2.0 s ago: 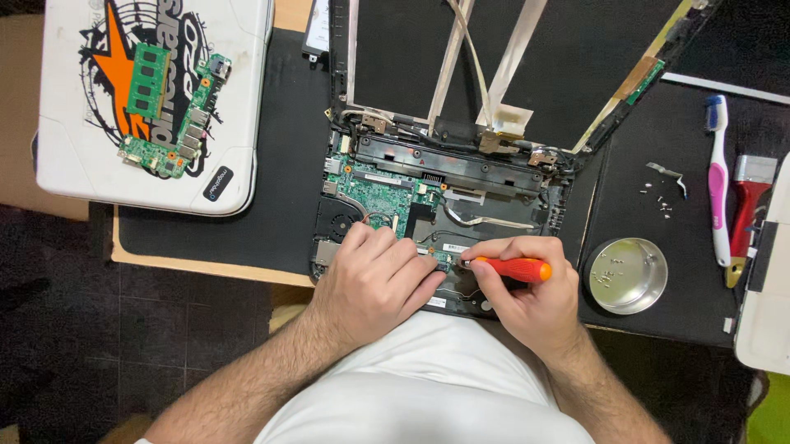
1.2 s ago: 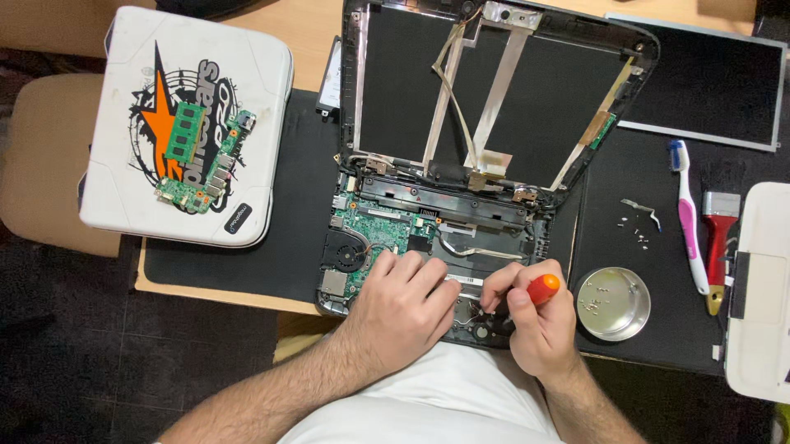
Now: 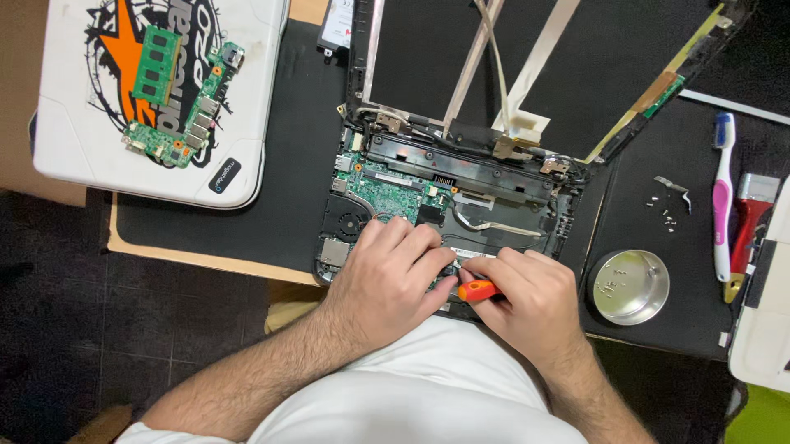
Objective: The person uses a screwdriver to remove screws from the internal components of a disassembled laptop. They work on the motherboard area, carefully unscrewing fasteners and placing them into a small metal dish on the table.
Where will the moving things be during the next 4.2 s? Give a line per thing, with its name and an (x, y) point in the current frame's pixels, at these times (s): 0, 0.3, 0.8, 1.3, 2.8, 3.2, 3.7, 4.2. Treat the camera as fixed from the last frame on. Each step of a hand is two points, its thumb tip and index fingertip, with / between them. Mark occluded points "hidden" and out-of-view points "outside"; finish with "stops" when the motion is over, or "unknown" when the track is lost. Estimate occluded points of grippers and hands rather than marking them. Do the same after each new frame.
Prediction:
red and orange screwdriver: (479, 290) (480, 284) (481, 276) (529, 289) (415, 269) (410, 261) (421, 262) (424, 263)
left hand: (454, 268)/(447, 259) (450, 268)/(441, 259) (443, 267)/(434, 263) (454, 280)/(436, 263) (430, 285)/(412, 269) (425, 262)/(431, 247) stops
right hand: (465, 273)/(468, 272) (470, 271)/(469, 272) (478, 271)/(463, 269) (504, 322)/(523, 275) (466, 272)/(473, 270) (470, 262)/(466, 268) stops

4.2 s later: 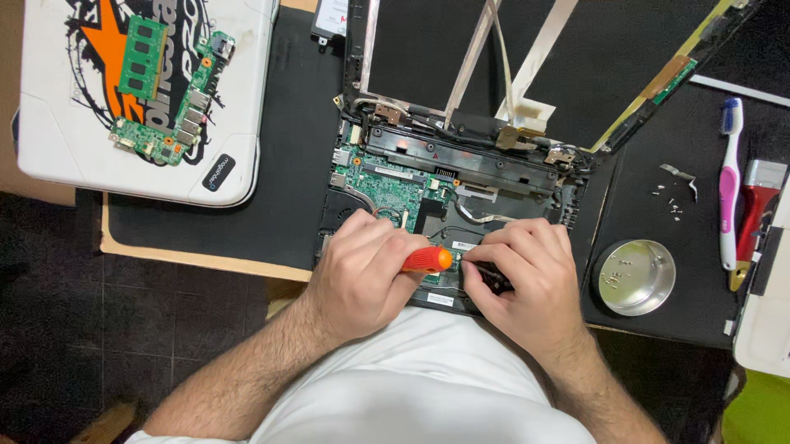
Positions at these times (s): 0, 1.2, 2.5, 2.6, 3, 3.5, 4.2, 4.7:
red and orange screwdriver: (425, 259) (429, 261) (544, 270) (538, 269) (525, 274) (533, 274) (535, 275) (528, 275)
left hand: (430, 258)/(431, 248) (431, 262)/(434, 249) (464, 270)/(451, 262) (462, 264)/(451, 264) stops
right hand: (473, 256)/(469, 261) (471, 254)/(469, 261) (500, 265)/(541, 260) (490, 267)/(532, 263) (483, 270)/(521, 266) (488, 265)/(526, 265) (493, 263)/(532, 265) (489, 264)/(525, 266)

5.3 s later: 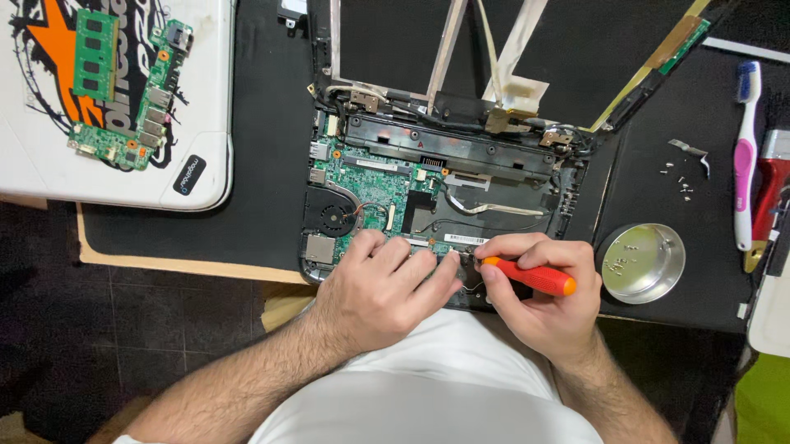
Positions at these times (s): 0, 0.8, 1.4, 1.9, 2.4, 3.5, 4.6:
left hand: (456, 274)/(456, 261) (458, 274)/(459, 260) (468, 285)/(453, 261) (468, 283)/(454, 259) (466, 283)/(454, 258) (462, 275)/(451, 257) (465, 286)/(453, 262)

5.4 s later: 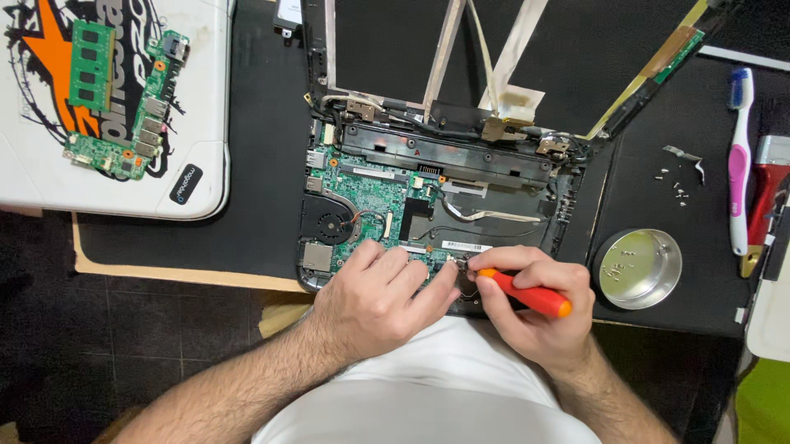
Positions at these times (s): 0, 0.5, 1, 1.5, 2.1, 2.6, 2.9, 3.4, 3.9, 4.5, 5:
red and orange screwdriver: (525, 292) (514, 292) (535, 288) (584, 306) (531, 297) (532, 271) (533, 267) (523, 265) (524, 264) (527, 266) (573, 288)
right hand: (483, 282)/(521, 285) (474, 284)/(511, 282) (496, 278)/(539, 278) (547, 295)/(571, 293) (494, 286)/(531, 291) (493, 279)/(524, 271) (496, 271)/(521, 266) (500, 275)/(520, 268) (498, 275)/(520, 265) (497, 273)/(514, 265) (533, 278)/(560, 284)

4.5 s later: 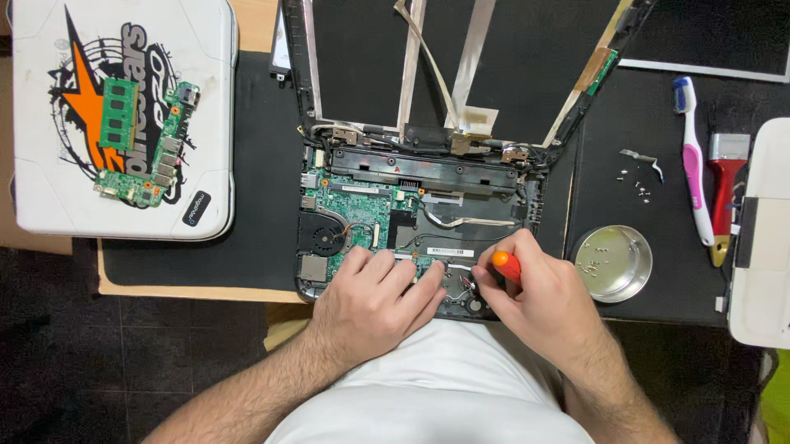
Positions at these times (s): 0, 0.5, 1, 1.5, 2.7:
red and orange screwdriver: (507, 265) (546, 279) hidden hidden (574, 332)
left hand: (446, 289)/(436, 266) (445, 286)/(436, 269) (450, 290)/(438, 282) (470, 295)/(466, 276) (458, 316)/(442, 312)
right hand: (481, 274)/(496, 265) (510, 273)/(534, 277) unknown

